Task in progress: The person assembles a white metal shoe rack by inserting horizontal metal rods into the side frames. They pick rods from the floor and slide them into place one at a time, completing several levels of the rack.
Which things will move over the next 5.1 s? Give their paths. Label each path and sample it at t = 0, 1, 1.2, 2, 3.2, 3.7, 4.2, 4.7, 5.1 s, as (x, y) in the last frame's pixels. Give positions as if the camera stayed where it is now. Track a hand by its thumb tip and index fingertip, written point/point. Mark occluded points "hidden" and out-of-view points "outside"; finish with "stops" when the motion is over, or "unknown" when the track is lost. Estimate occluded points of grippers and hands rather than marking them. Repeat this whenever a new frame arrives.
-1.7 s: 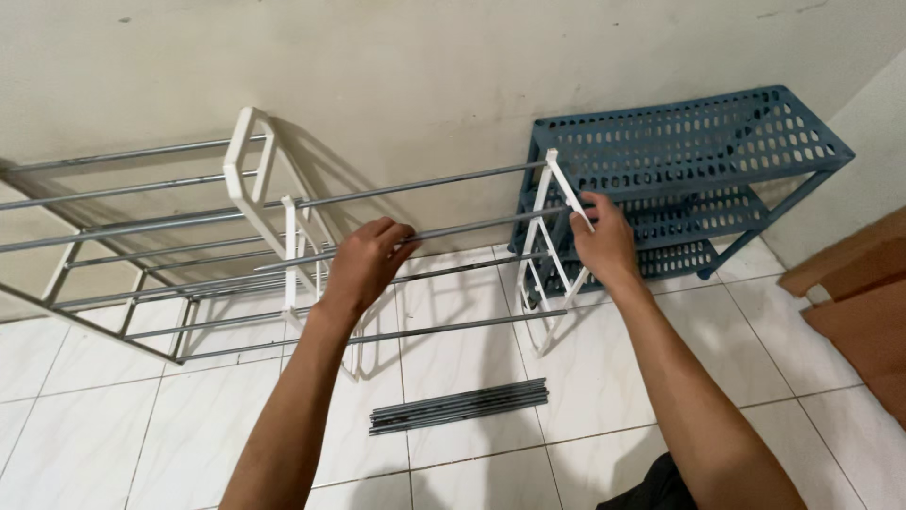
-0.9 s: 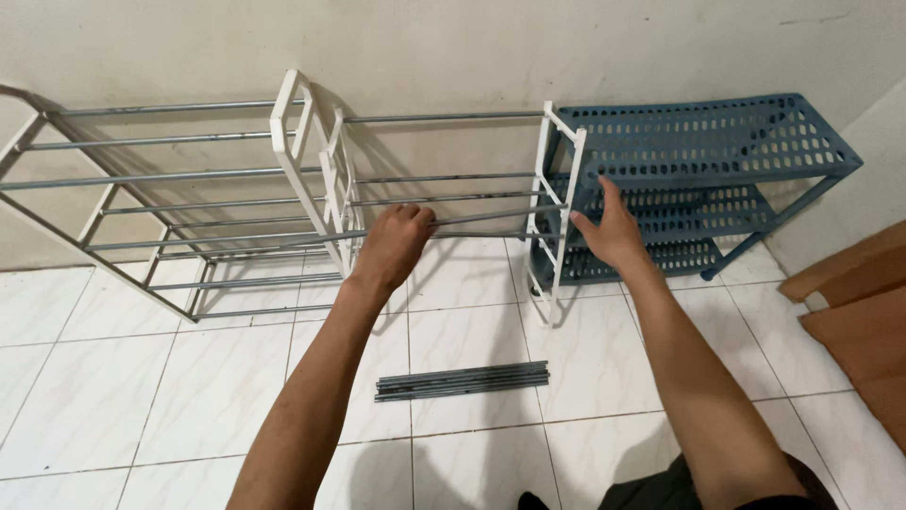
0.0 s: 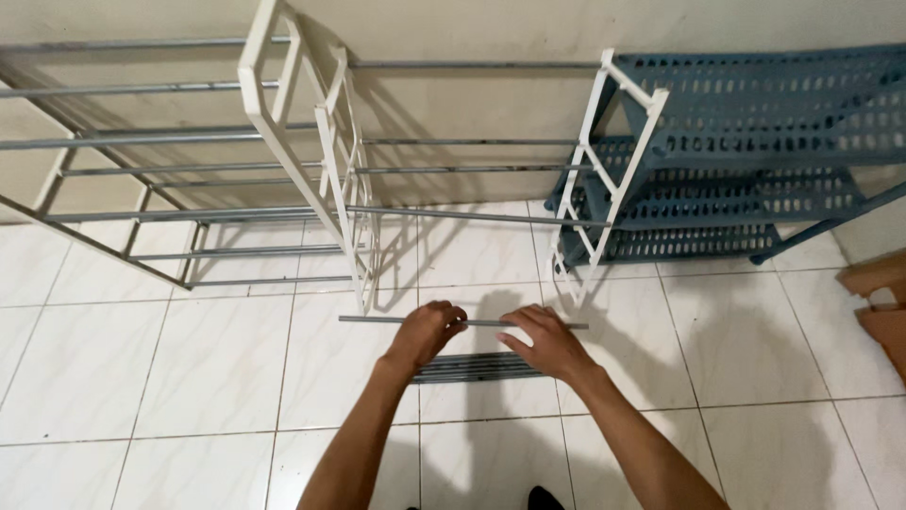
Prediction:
gray metal rod: (463, 323) (478, 356) (477, 357) hidden hidden hidden hidden hidden hidden
gray metal rod: (474, 64) (474, 64) (474, 64) (474, 64) (474, 64) (462, 127) (444, 131) (443, 123) (450, 125)
partly assembled white shoe rack: (471, 181) (471, 181) (471, 181) (471, 181) (469, 215) (475, 224) (464, 233) stops
left hand: (463, 327)/(461, 322) (441, 370)/(444, 358) (440, 370)/(442, 359) (442, 220)/(444, 202) (317, 191)/(284, 169) (331, 185)/(295, 174) (322, 186)/(314, 179) (315, 166)/(312, 167) (312, 163)/(314, 166)
right hand: (504, 338)/(506, 322) (510, 362)/(509, 358) (508, 363)/(506, 358) (552, 219)/(554, 208) (670, 179)/(677, 172) (671, 182)/(696, 178) (432, 170)/(438, 128) (376, 144)/(391, 137) (375, 136)/(399, 142)

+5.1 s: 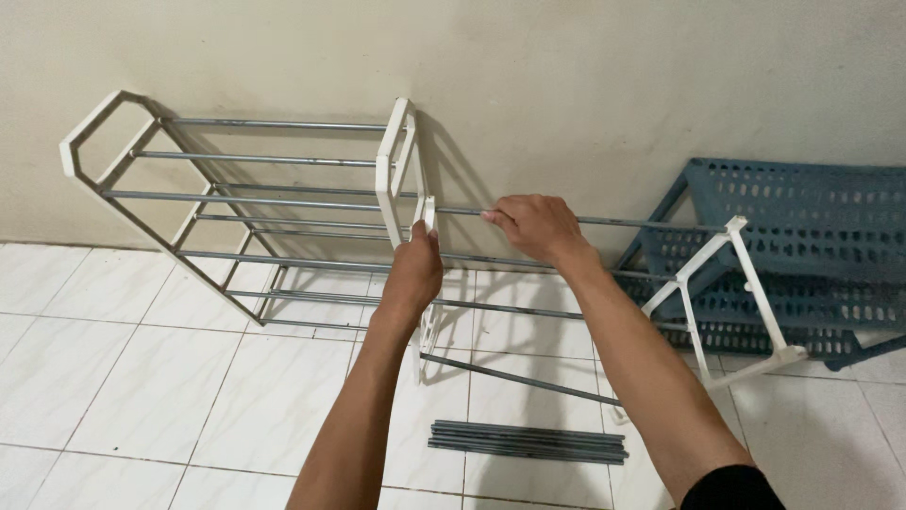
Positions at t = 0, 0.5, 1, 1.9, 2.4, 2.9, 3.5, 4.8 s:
left hand: (433, 230)/(429, 232) (443, 223)/(425, 189) (435, 228)/(426, 210) (432, 221)/(431, 216) (432, 226)/(430, 219) (431, 224)/(428, 215) (427, 223)/(422, 216) (432, 222)/(429, 213)
right hand: (487, 214)/(503, 220) (474, 220)/(487, 216) (472, 219)/(487, 222) (477, 230)/(488, 215) (480, 218)/(491, 226) (477, 222)/(487, 219) (473, 220)/(480, 210) (476, 224)/(488, 212)

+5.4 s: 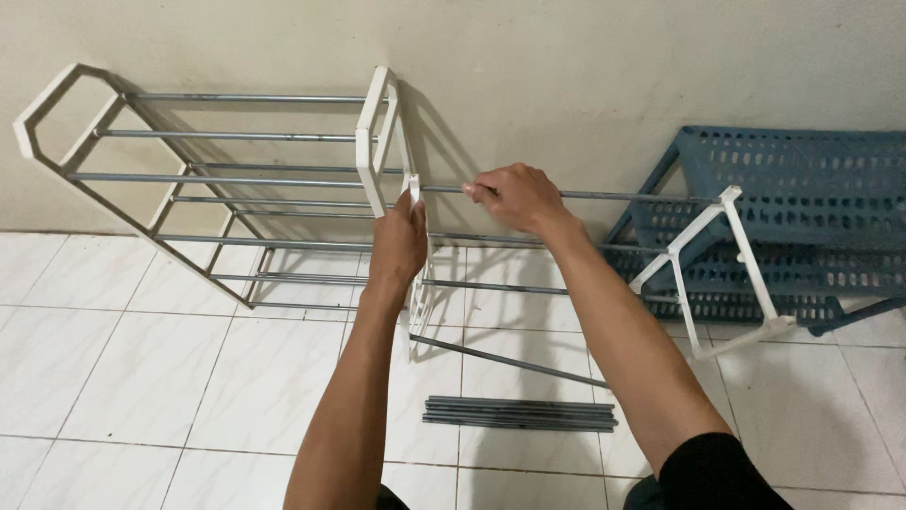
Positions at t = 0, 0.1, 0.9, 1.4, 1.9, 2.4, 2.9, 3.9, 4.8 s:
gray metal rod: (569, 194) (566, 193) (562, 194) (572, 194) (569, 198) (565, 197) (556, 195) (555, 200) (558, 213)
partly assembled white shoe rack: (531, 288) (528, 286) (526, 286) (534, 288) (530, 291) (528, 286) (522, 283) (546, 294) (553, 297)
left hand: (418, 200)/(418, 196) (417, 201)/(418, 194) (412, 204)/(413, 198) (420, 202)/(419, 204) (411, 201)/(412, 202) (416, 205)/(409, 190) (418, 209)/(404, 188) (443, 203)/(430, 176) (579, 217)/(548, 219)
right hand: (466, 189)/(477, 197) (464, 192)/(475, 191) (456, 203)/(463, 189) (461, 191)/(471, 199) (454, 194)/(467, 195) (450, 207)/(465, 199) (453, 208)/(458, 192) (728, 234)/(736, 216) (734, 257)/(737, 228)

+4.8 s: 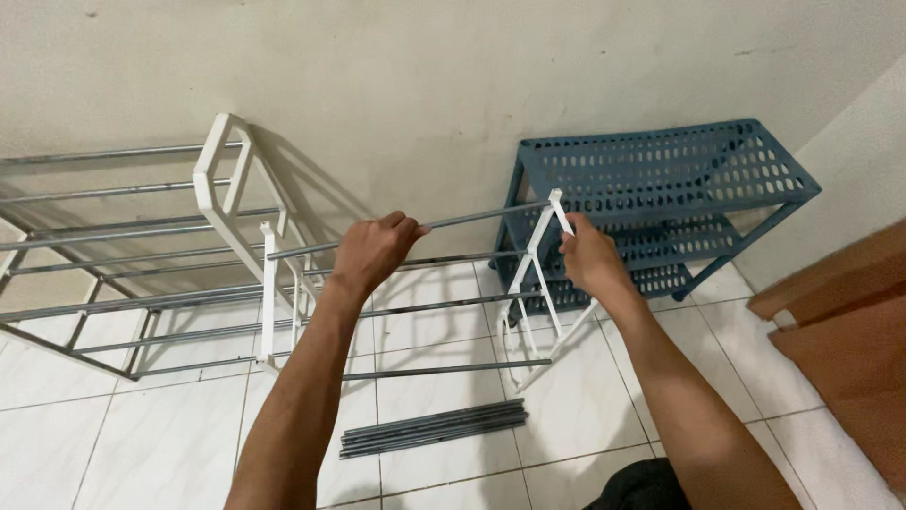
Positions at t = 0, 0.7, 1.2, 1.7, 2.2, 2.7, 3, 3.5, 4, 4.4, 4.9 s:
left hand: (428, 230)/(405, 236) (399, 240)/(378, 244) (407, 238)/(390, 251) (393, 239)/(372, 236) (392, 245)/(378, 253) (397, 245)/(381, 232) (400, 247)/(386, 248) (395, 244)/(383, 254) (393, 246)/(379, 245) (393, 245)/(378, 250) (400, 244)/(388, 241)

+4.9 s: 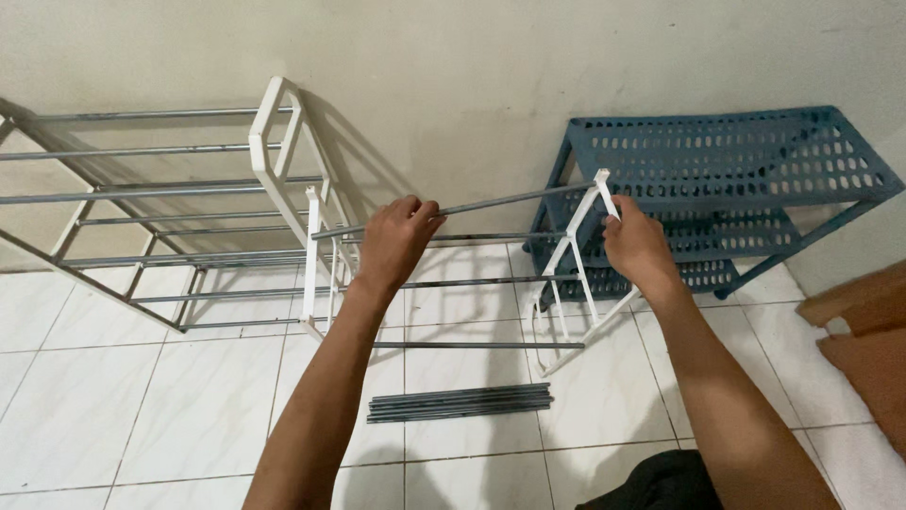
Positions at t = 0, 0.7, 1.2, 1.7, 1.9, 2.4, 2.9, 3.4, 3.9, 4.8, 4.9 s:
left hand: (441, 218)/(430, 215) (440, 215)/(423, 213) (441, 221)/(428, 231) (442, 223)/(419, 228) (439, 221)/(417, 229) (433, 220)/(419, 220) (431, 220)/(412, 229) (439, 227)/(421, 225) (428, 225)/(413, 236) stops

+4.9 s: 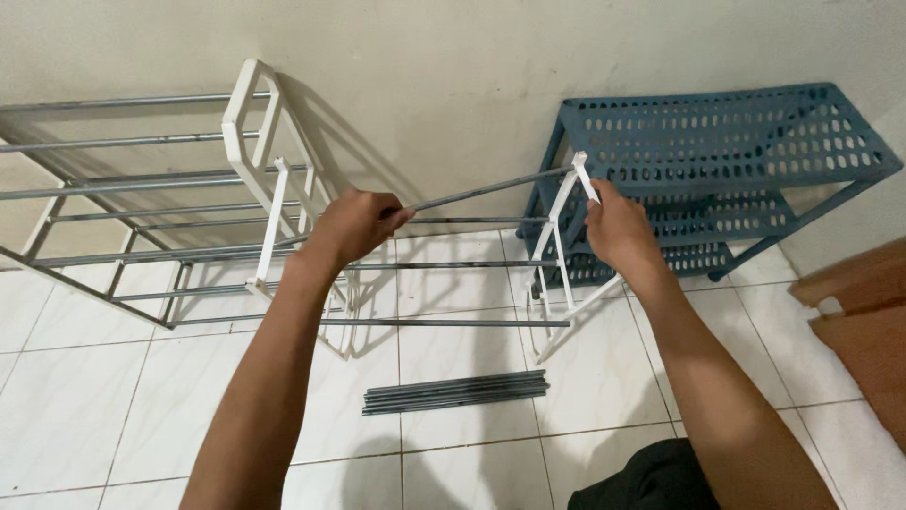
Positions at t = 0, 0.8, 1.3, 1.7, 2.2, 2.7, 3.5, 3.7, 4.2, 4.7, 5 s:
gray metal rod: (423, 205) (425, 210) (424, 207) (426, 231) (443, 236) (430, 223) (456, 227) (453, 272) (446, 361) (464, 385) (466, 395)
left hand: (408, 212)/(394, 221) (405, 217)/(394, 229) (410, 218)/(394, 220) (411, 231)/(395, 244) (417, 249)/(396, 247) (402, 240)/(396, 230) (414, 259)/(408, 249) (410, 295)/(403, 287) (411, 370)/(408, 362) (433, 393)/(433, 387) (437, 402)/(437, 398)
right hand: (593, 203)/(596, 184) (589, 202)/(591, 183) (594, 201)/(597, 182) (597, 198)/(602, 180) (591, 216)/(604, 176) (576, 214)/(594, 177) (578, 207)/(623, 152) (596, 229)/(593, 176) (463, 370)/(456, 356) (475, 384)/(476, 380) (476, 394)/(478, 389)

